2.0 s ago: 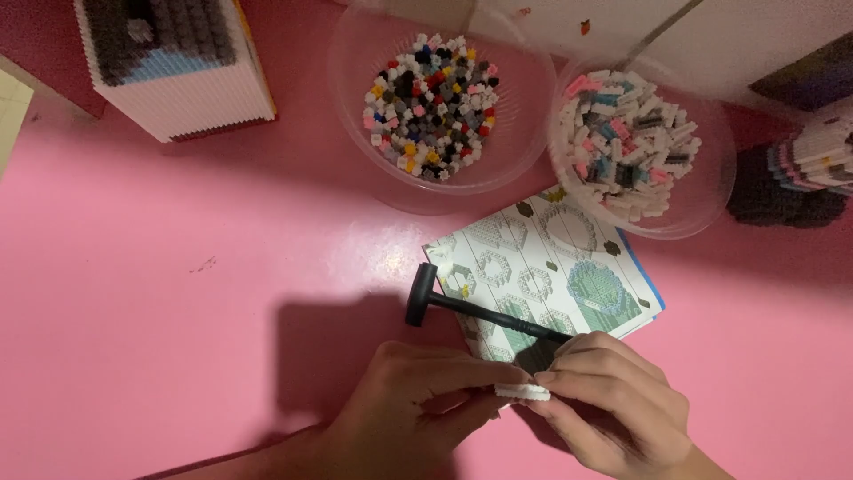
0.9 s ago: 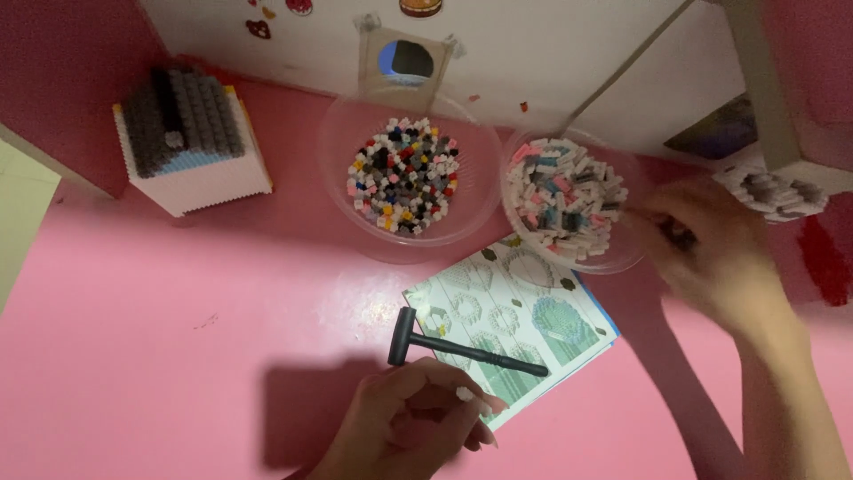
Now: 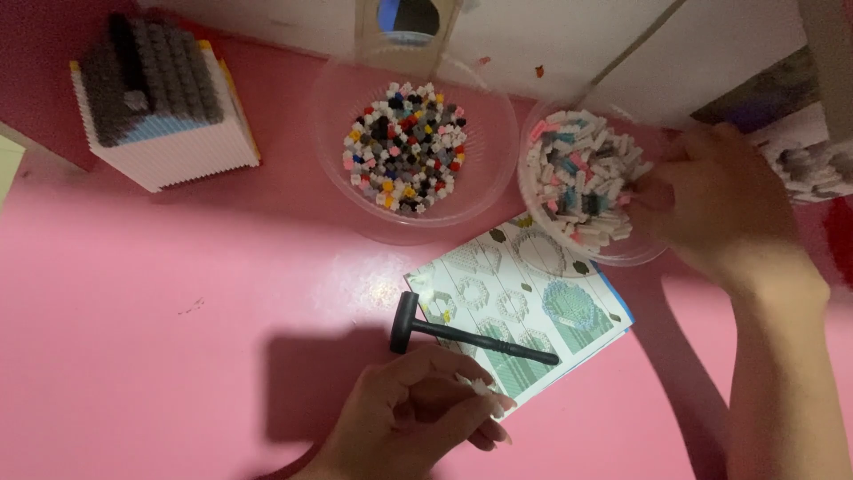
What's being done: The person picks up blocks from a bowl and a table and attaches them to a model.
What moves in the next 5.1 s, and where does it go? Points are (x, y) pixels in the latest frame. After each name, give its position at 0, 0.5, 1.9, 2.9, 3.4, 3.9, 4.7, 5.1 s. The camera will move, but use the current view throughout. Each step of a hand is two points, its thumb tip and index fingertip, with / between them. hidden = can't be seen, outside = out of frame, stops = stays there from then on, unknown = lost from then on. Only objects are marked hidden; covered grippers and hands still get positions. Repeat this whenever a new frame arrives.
left hand: (499, 403)/(484, 389) (481, 388)/(479, 383) (482, 403)/(482, 377) (487, 402)/(488, 386) (484, 398)/(485, 386) (480, 394)/(480, 386) stops
right hand: (634, 209)/(652, 211) (627, 212)/(657, 209) (481, 418)/(507, 399) (500, 439)/(504, 405) (498, 435)/(497, 406) (495, 432)/(497, 402) (487, 431)/(493, 392) (521, 423)/(529, 394)

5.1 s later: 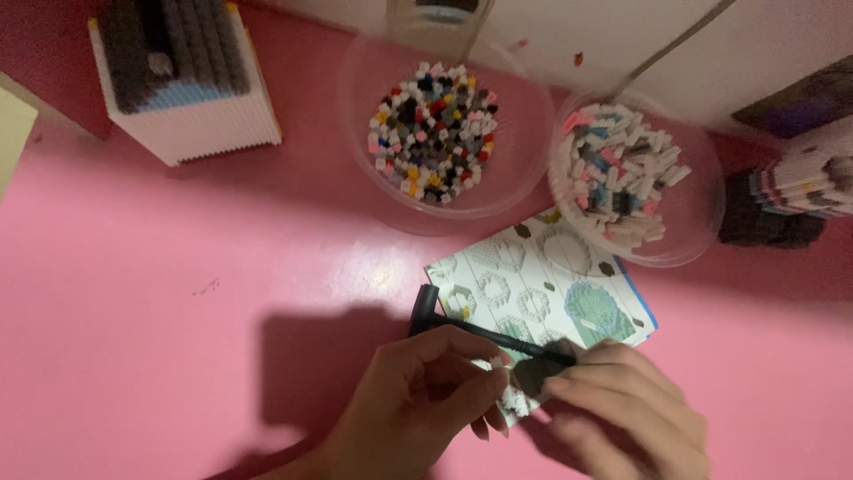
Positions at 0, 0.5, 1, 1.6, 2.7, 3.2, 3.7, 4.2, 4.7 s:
white block model: (503, 383) (512, 390) (517, 405) (510, 401) (505, 418) (501, 427) (511, 426) stops
white block: hidden hidden hidden hidden hidden (521, 431) (526, 426) (527, 416) (531, 415)
left hand: (506, 377)/(506, 368) (509, 389)/(511, 383) (511, 398)/(507, 394) (504, 390)/(508, 388) (505, 432)/(532, 409) (504, 440)/(505, 449) (509, 436)/(508, 437) (514, 434)/(494, 454) (521, 435)/(530, 445)
right hand: (543, 412)/(553, 384) (640, 176)/(636, 169) (593, 198)/(593, 192) (662, 194)/(668, 192) (519, 428)/(517, 405) (521, 443)/(527, 426) (530, 432)/(532, 424) (533, 420)/(531, 419) (540, 410)/(534, 412)

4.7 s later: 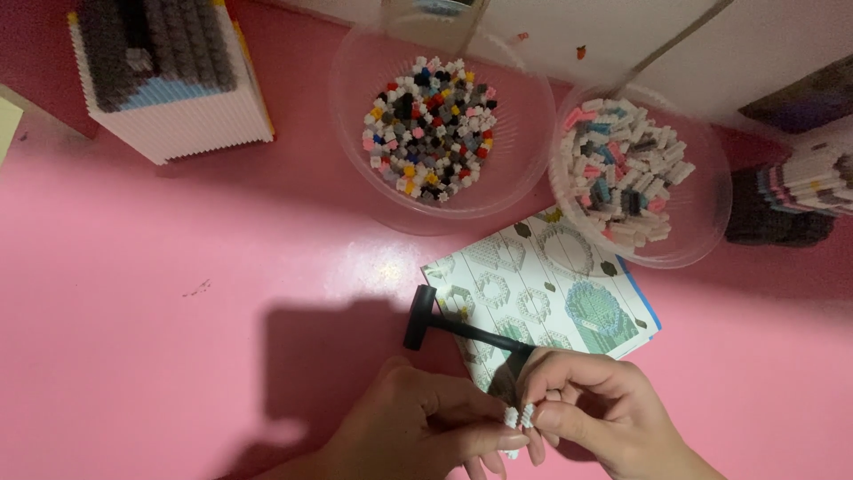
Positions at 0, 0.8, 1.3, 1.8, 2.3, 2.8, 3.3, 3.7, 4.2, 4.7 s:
white block model: (510, 424) (512, 430) (507, 427) (500, 424) (515, 420) (509, 415) (505, 401) (506, 405) (497, 418) (521, 412)
white block: (526, 415) (524, 417) (516, 411) (507, 405) (525, 417) (517, 412) hidden hidden hidden hidden
left hand: (516, 435)/(526, 445) (521, 433)/(521, 454) (513, 432)/(497, 465) (504, 424)/(474, 466) (509, 421)/(519, 420) (503, 423)/(517, 435) (511, 410)/(502, 395) (507, 417)/(495, 431) (518, 432)/(517, 442) (508, 403)/(488, 459)
right hand: (536, 410)/(530, 412) (529, 412)/(524, 413) (524, 411)/(517, 409) (511, 406)/(509, 405) (530, 426)/(525, 409) (523, 416)/(519, 412) (496, 413)/(527, 391) (510, 421)/(534, 401) (500, 435)/(526, 411) (535, 418)/(551, 400)

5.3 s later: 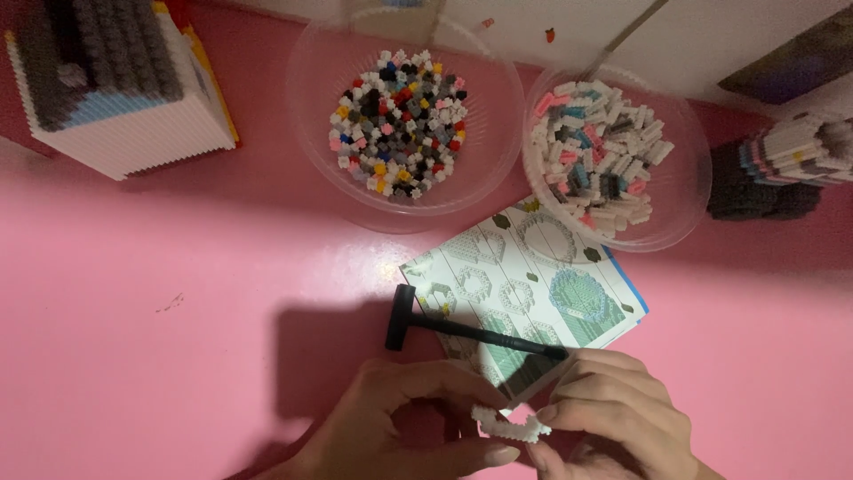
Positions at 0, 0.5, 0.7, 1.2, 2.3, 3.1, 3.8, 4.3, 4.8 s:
white block model: (510, 427) (489, 438) (484, 432) (475, 405) (471, 407) (477, 407) (467, 392) (456, 363) (473, 356)
white block: (574, 312) (574, 312) (574, 312) (574, 312) (574, 312) (574, 312) (574, 312) (580, 319) (576, 358)
left hand: (510, 449)/(504, 414) (503, 453)/(518, 437) (503, 454)/(514, 440) (511, 415)/(508, 421) (498, 417)/(504, 425) (510, 422)/(511, 421) (497, 397)/(487, 387) (481, 373)/(495, 367) (484, 365)/(510, 400)
right hand: (516, 438)/(543, 412) (506, 447)/(522, 433) (499, 446)/(518, 432) (657, 329)/(666, 338) (502, 147)/(448, 171) (475, 138)/(475, 138) (592, 345)/(589, 327) (588, 344)/(582, 320) (582, 373)/(584, 348)

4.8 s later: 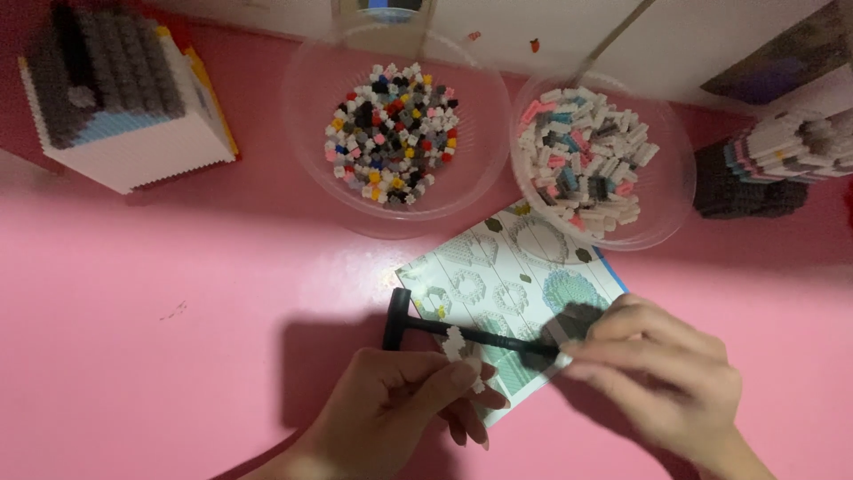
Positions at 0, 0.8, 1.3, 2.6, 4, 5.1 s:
white block model: (464, 357) (464, 371) (455, 367) (459, 423) (469, 420) (449, 350)
white block: (564, 357) (463, 401) hidden hidden hidden hidden
left hand: (474, 365)/(500, 398) (469, 375)/(475, 437) (459, 369)/(474, 426) (459, 438)/(434, 465) (475, 437)/(462, 463) (466, 352)/(469, 414)
right hand: (565, 371)/(567, 347) (489, 407)/(485, 387) (463, 414)/(463, 379) (462, 427)/(474, 421) (495, 453)/(493, 425) (593, 213)/(593, 202)

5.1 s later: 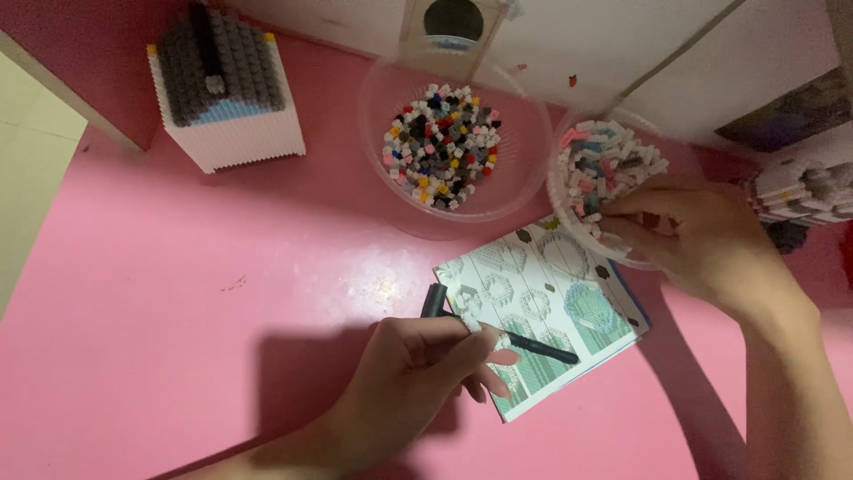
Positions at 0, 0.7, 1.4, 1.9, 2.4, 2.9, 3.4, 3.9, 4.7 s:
white block model: (477, 331) (488, 336) (485, 328) (497, 344) (497, 348) (495, 348) (494, 347) (494, 347) (504, 369)
white block: hidden (629, 349) (544, 370) (531, 374) (520, 374) (515, 376) (513, 373) hidden hidden
left hand: (494, 333)/(491, 389) (503, 344)/(506, 357) (499, 341)/(516, 355) (504, 356)/(519, 355) (504, 359)/(519, 360) (503, 360)/(518, 360) (502, 360)/(519, 368) (506, 366)/(514, 378) (516, 389)/(478, 420)
right hand: (607, 228)/(607, 219) (648, 342)/(635, 341) (546, 392)/(550, 362) (520, 384)/(526, 365) (518, 386)/(523, 368) (517, 386)/(521, 369) (513, 383)/(514, 368) (512, 381)/(512, 369) (506, 395)/(516, 386)

